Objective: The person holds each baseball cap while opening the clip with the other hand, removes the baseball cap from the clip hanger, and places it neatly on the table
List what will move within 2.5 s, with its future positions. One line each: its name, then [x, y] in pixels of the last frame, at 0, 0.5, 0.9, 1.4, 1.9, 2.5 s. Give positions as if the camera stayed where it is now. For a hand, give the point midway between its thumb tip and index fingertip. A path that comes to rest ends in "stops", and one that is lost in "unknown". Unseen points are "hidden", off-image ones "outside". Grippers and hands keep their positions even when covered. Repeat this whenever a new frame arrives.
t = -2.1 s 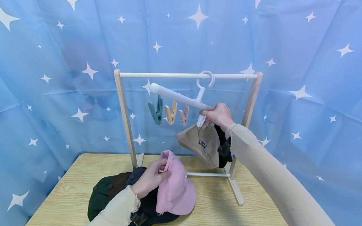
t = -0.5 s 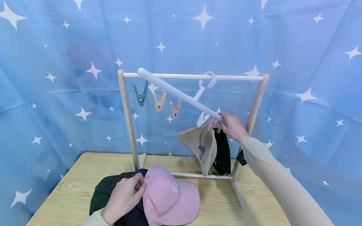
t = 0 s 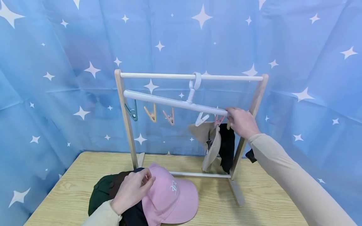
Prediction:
beige baseball cap: [208, 143] [208, 143] [208, 143] [208, 143] [217, 145] hidden
left hand: [158, 181] [169, 177] [186, 167] [217, 147] [229, 137] unknown
right hand: [231, 113] [241, 107] [244, 105] [244, 107] [244, 109] unknown

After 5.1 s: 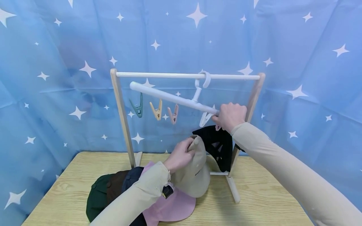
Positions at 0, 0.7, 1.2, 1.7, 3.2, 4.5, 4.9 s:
beige baseball cap: [192, 168] [182, 187] [177, 192] [177, 193] [181, 200] stops
black baseball cap: [219, 145] [219, 145] [219, 145] [219, 145] [216, 145] [217, 152] [217, 153]
white clip hanger: [193, 104] [196, 101] [196, 101] [194, 102] [177, 103] [172, 103] [171, 103]
left hand: [200, 150] [183, 166] [169, 171] [163, 170] [225, 139] [228, 130] [228, 132]
right hand: [224, 118] [225, 114] [225, 118] [228, 117] [223, 108] [232, 122] [232, 120]

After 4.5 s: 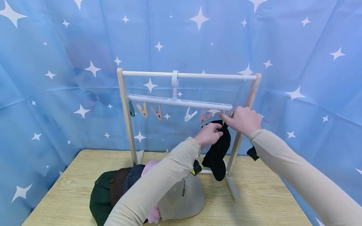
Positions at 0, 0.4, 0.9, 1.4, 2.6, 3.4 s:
black baseball cap: [217, 149] [217, 151] [215, 152] [215, 160] [191, 192] [191, 193]
left hand: [228, 129] [228, 131] [226, 133] [226, 139] [180, 177] unknown

